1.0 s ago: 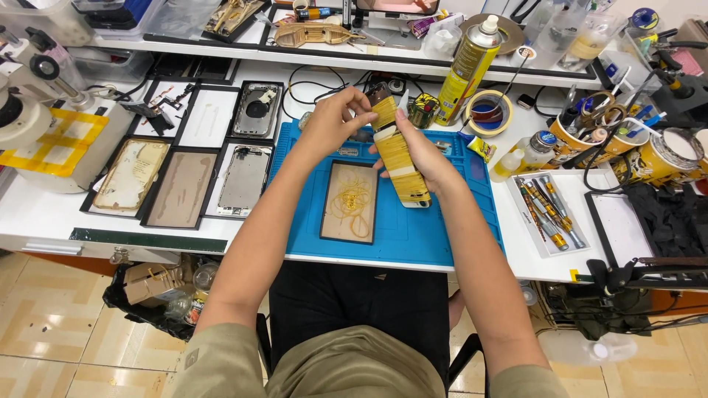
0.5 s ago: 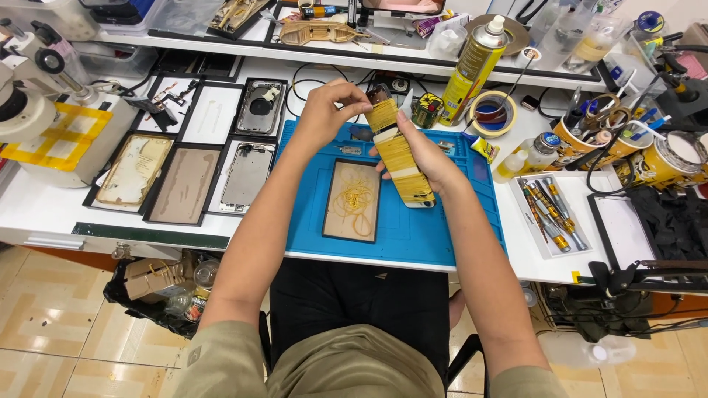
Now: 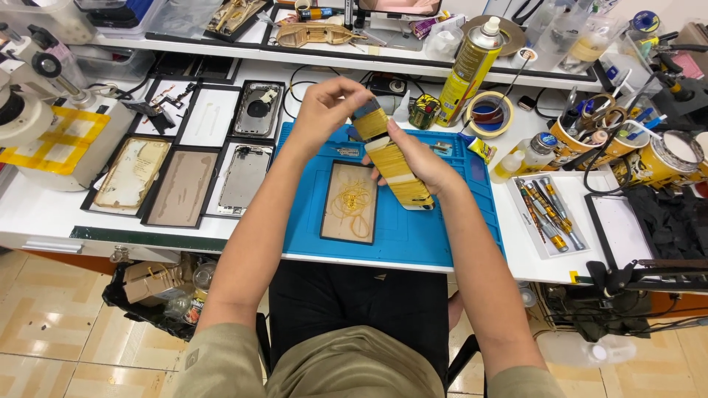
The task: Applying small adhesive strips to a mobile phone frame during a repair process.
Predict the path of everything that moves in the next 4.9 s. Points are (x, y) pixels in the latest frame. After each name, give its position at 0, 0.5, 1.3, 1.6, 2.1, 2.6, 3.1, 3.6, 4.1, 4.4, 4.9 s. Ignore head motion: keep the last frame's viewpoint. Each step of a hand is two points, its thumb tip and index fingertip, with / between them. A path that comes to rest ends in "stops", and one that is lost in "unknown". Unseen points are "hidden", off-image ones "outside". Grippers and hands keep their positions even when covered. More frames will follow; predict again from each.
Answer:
phone wrapped in yellow rubber bands: (393, 156) (404, 153) (400, 157) (398, 157) (391, 158) (416, 159) (408, 185) (409, 188) stops
wooden model ship: (313, 34) (313, 34) (313, 34) (313, 34) (313, 34) (313, 34) (313, 34) (313, 34) (313, 34) (325, 32) (328, 15)
thin yellow rubber band: (363, 98) (356, 178) hidden hidden hidden hidden hidden hidden hidden hidden hidden
thin yellow rubber band: hidden hidden (376, 114) (370, 113) (365, 154) (360, 192) hidden hidden hidden hidden hidden
left hand: (368, 92)/(370, 92) (353, 169)/(355, 169) (373, 117)/(372, 109) (367, 112)/(364, 110) (355, 79)/(355, 83) (360, 184)/(361, 186) (357, 176)/(350, 177) (364, 148)/(359, 149) (315, 27)/(301, 10) (315, 37)/(315, 9) (321, 25)/(319, 10)
right hand: (385, 116)/(369, 134) (402, 107)/(387, 132) (387, 109)/(372, 136) (388, 112)/(371, 138) (386, 126)/(364, 147) (420, 110)/(396, 126) (405, 146)/(414, 146) (399, 148)/(414, 156) (401, 152)/(420, 153) (401, 152)/(419, 155) (408, 144)/(425, 149)

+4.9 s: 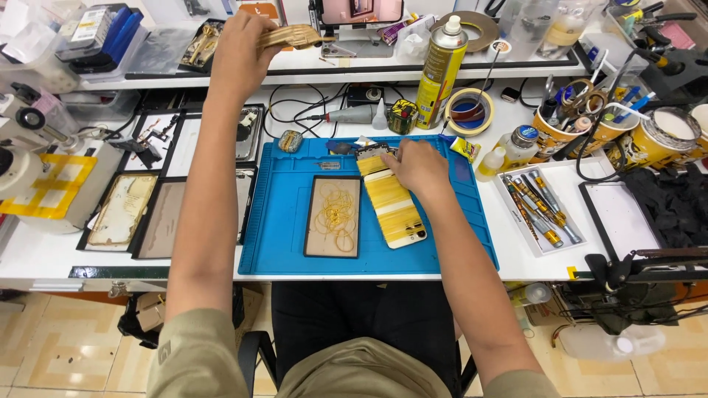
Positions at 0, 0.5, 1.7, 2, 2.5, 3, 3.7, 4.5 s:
wooden model ship: (285, 38) (351, 140) (344, 152) (347, 147) (367, 122) (377, 121) (377, 131) (379, 134)
left hand: (281, 48)/(276, 33) (366, 134)/(361, 132) (341, 145)/(338, 138) (335, 158)/(338, 132) (351, 142)/(348, 119) (356, 140)/(353, 126) (364, 149)/(351, 140) (365, 152)/(335, 129)
right hand: (381, 153)/(401, 155) (366, 155)/(360, 118) (358, 155)/(347, 141) (368, 139)/(360, 137) (397, 119)/(399, 101) (407, 126)/(405, 101) (412, 131)/(404, 106) (431, 138)/(417, 106)

